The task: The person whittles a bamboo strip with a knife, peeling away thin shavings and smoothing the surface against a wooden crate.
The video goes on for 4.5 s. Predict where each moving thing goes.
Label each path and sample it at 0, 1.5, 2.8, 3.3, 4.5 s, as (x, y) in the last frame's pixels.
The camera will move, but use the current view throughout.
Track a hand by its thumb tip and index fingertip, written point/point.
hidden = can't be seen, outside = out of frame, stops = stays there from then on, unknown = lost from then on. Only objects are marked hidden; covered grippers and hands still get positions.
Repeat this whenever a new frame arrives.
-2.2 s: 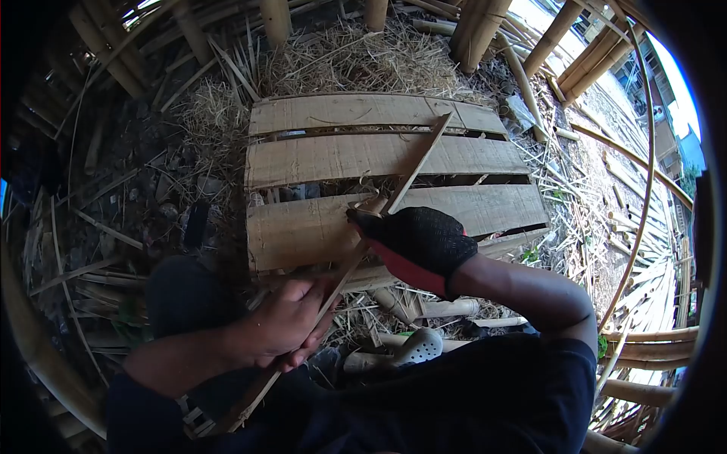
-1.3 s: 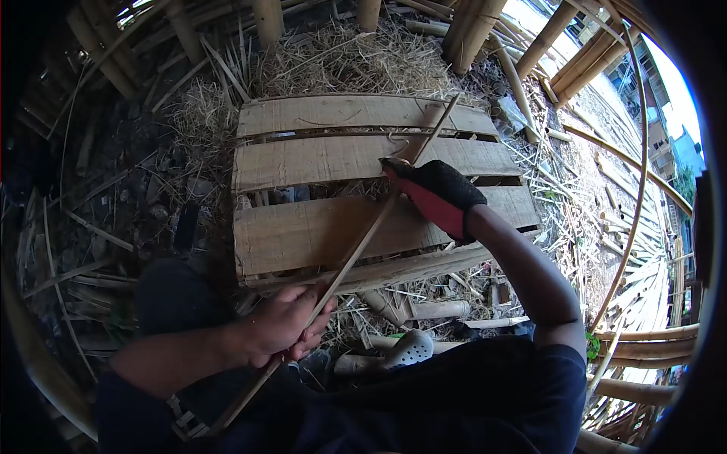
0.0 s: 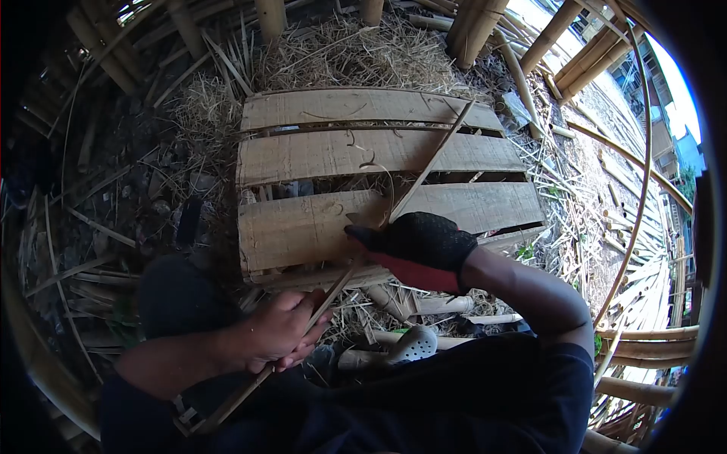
long flat bamboo strip: (352, 270) (350, 275) (358, 262) (363, 250) (348, 245)
small steel knife: (370, 222) (364, 247) (380, 223) (379, 204) (370, 211)
left hand: (324, 292)/(319, 323) (326, 294)/(322, 325) (325, 282)/(333, 317) (324, 278)/(329, 317) (320, 262)/(330, 297)
right hand: (373, 251)/(349, 228) (359, 271)/(357, 269) (364, 240)/(367, 247) (383, 193)/(383, 251) (374, 223)/(353, 202)

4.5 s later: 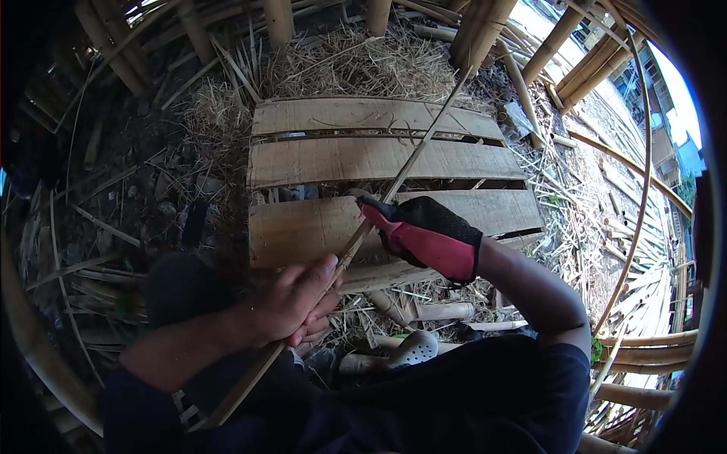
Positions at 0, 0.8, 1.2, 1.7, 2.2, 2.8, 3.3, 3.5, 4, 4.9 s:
small steel knife: (376, 212) (371, 224) (366, 211) (363, 215) (363, 230) (380, 224) (382, 217) (375, 211) (367, 221) (367, 217)
left hand: (329, 258)/(337, 293) (364, 299)/(350, 303) (350, 292)/(336, 292) (346, 287)/(342, 296) (350, 294)/(343, 301) (348, 293)/(340, 303) (344, 294)/(337, 306) (338, 284)/(334, 301) (329, 270)/(336, 293) (338, 274)/(341, 298)
right hand: (380, 223)/(360, 204) (376, 195)/(367, 220) (369, 243)/(355, 201) (374, 245)/(373, 217) (385, 250)/(375, 244) (395, 236)/(370, 227) (382, 221)/(384, 245) (386, 218)/(382, 235) (374, 229)/(372, 230) (376, 234)/(369, 230)

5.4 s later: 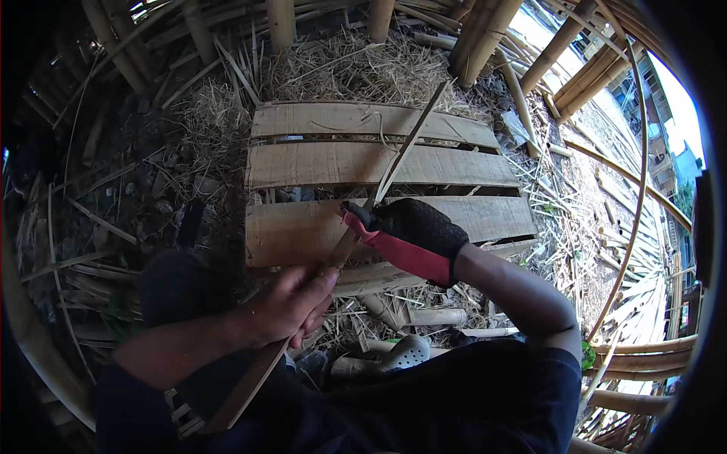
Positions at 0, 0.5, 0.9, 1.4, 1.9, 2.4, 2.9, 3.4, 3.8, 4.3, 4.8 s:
long flat bamboo strip: (343, 247) (355, 249) (351, 254) (344, 254) (350, 258) (335, 246) (339, 254) (337, 256) (321, 242) (327, 253) (331, 260)
small steel knife: (363, 217) (368, 223) (367, 237) (350, 231) (357, 237) (350, 218) (342, 239) (342, 241) (326, 228) (333, 238) (337, 254)
left hand: (334, 270)/(327, 300) (352, 307)/(336, 306) (338, 316)/(324, 308) (341, 305)/(340, 306) (340, 312)/(340, 304) (335, 297)/(333, 288) (338, 303)/(339, 295) (334, 301)/(332, 295) (329, 278)/(326, 280) (329, 299)/(320, 288) (324, 321)/(320, 300)
right hand: (353, 224)/(365, 231) (377, 206)/(354, 233) (371, 217)/(353, 249) (363, 253)/(336, 218) (356, 253)/(362, 281) (352, 241)/(332, 237) (342, 251)/(343, 275) (336, 254)/(358, 280) (328, 247)/(322, 221) (335, 246)/(326, 206) (343, 212)/(319, 247)

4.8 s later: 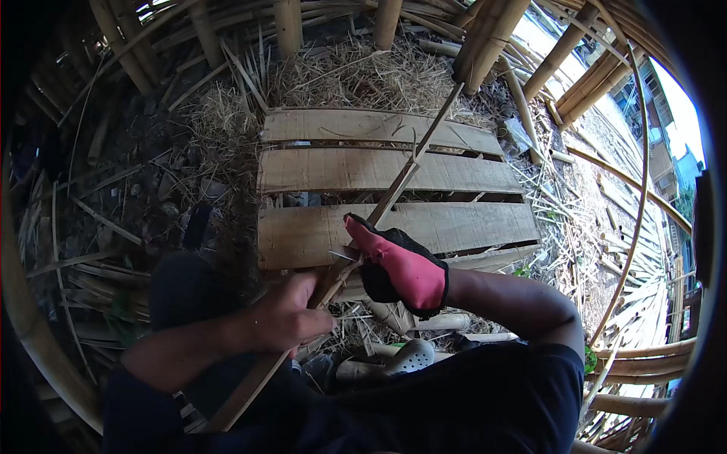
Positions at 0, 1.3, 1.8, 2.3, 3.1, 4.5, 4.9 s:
long flat bamboo strip: (345, 262) (345, 248) (337, 240) (307, 237) (340, 255) (332, 243) (329, 245)
small steel knife: (351, 257) (353, 223) (391, 194) (413, 196) hidden (414, 210) (414, 210)
left hand: (338, 321)/(334, 302) (339, 306)/(340, 292) (334, 299)/(334, 288) (314, 283)/(315, 270) (340, 306)/(338, 298) (328, 262)/(323, 292) (329, 258)/(321, 289)
right hand: (359, 217)/(333, 251) (366, 238)/(356, 215) (400, 198)/(377, 173) (409, 217)/(418, 201) (363, 240)/(350, 223) (360, 268)/(354, 256) (358, 266)/(350, 251)

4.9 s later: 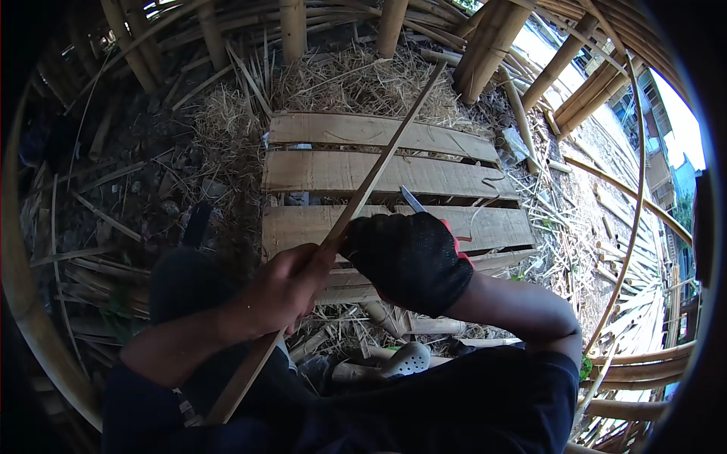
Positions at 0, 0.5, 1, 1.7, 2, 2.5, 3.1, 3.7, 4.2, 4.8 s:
long flat bamboo strip: (334, 239) (359, 262) (354, 267) (333, 244) (345, 244) (363, 250) (350, 245) (362, 259) (348, 249) (353, 250)
left hand: (334, 252)/(325, 282) (333, 333)/(350, 307) (334, 339)/(364, 286) (336, 287)/(335, 279) (343, 296)/(344, 289) (346, 299)/(341, 287) (339, 296)/(336, 276) (329, 320)/(335, 293) (331, 307)/(324, 284) (331, 314)/(328, 292)
right hand: (361, 261)/(353, 246) (365, 284)/(350, 274) (372, 293)/(353, 302) (379, 236)/(396, 221) (352, 295)/(321, 260) (376, 267)/(381, 263) (353, 279)/(361, 268) (373, 288)/(373, 273) (369, 284)/(374, 263) (364, 293)/(365, 276)

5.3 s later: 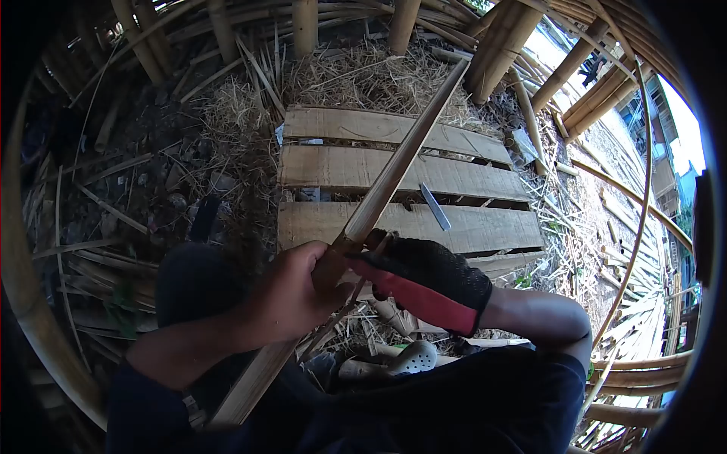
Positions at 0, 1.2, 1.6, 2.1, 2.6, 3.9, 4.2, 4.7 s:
long flat bamboo strip: (351, 238) (379, 243) (371, 244) (369, 250) (360, 256) (371, 260) (369, 261) (365, 269)
small steel knife: (435, 207) (435, 207) (435, 207) (435, 207) (435, 205) (428, 202) (429, 198) (395, 244)
left hand: (344, 292)/(338, 272) (385, 302)/(368, 283) (360, 305)/(350, 266) (366, 281)/(371, 254) (344, 221)/(348, 231) (366, 242)/(370, 235) (365, 242)/(366, 241) (369, 239)/(356, 261)
right hand: (365, 294)/(350, 262) (419, 226)/(395, 212) (386, 272)/(396, 250) (378, 286)/(357, 280) (436, 205)/(446, 198) (437, 216)/(443, 213) (441, 215)/(435, 204) (413, 260)/(405, 251)

